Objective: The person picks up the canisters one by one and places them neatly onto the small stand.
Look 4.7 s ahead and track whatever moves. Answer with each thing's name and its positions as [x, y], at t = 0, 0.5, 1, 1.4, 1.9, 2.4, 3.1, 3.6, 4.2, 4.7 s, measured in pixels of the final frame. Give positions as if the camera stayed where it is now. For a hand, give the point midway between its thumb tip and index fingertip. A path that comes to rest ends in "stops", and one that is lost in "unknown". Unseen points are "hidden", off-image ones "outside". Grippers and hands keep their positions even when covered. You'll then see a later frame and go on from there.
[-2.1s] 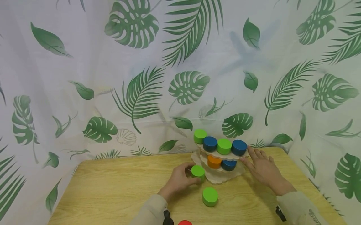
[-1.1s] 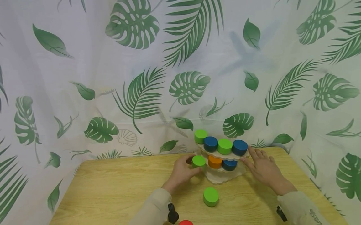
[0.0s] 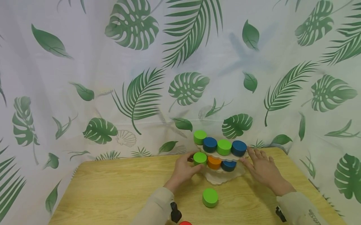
left hand: [204, 154] [205, 153] [205, 151] [206, 151] [206, 150] [207, 150] [206, 150] [202, 155] [203, 168] [206, 179]

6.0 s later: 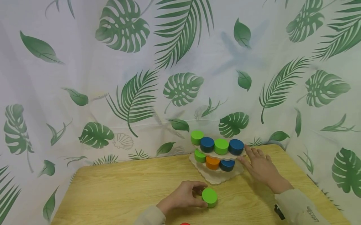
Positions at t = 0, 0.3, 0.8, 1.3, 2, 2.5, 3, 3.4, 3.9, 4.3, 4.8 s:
green-lidded canister: [209, 198] [209, 198] [210, 197] [211, 189] [213, 183] [214, 181] [214, 180] [214, 179] [218, 179] [219, 178] [221, 178]
left hand: [211, 188] [211, 189] [212, 188] [214, 182] [216, 177] [217, 175] [218, 174] [216, 174] [217, 172] stops

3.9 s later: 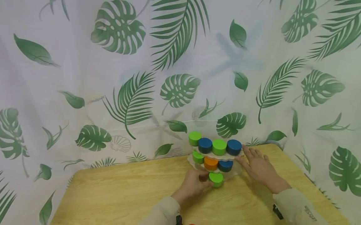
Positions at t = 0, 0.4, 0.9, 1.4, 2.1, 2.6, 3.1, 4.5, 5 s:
left hand: [216, 173] [216, 172] [218, 173] [216, 173] [203, 180] [187, 194] [170, 209] unknown

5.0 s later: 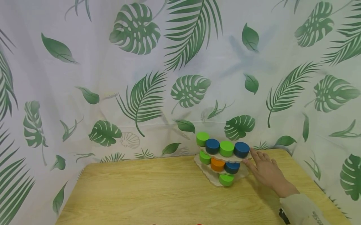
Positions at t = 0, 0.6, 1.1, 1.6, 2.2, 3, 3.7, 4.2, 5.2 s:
red-lidded canister: hidden hidden [176, 207] [187, 191] [198, 181] [208, 179] [210, 177] [212, 177] [215, 176]

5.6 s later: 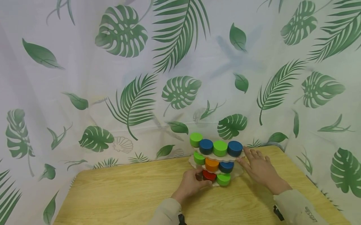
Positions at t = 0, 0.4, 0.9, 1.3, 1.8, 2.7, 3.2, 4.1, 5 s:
red-lidded canister: hidden hidden hidden hidden hidden hidden hidden [190, 202] [191, 184]
left hand: [213, 172] [205, 173] [195, 177] [196, 195] [195, 209] [199, 217] [202, 220] [196, 193] [197, 178]

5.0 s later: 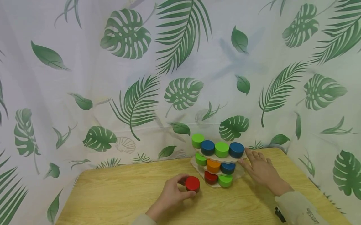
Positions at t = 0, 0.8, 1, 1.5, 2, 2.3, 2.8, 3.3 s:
red-lidded canister: [192, 185] [195, 178] [196, 177] [196, 175] [196, 173] [196, 172] stops
left hand: [199, 179] [200, 173] [202, 172] [202, 170] [200, 167] [202, 167] [203, 167] [204, 166]

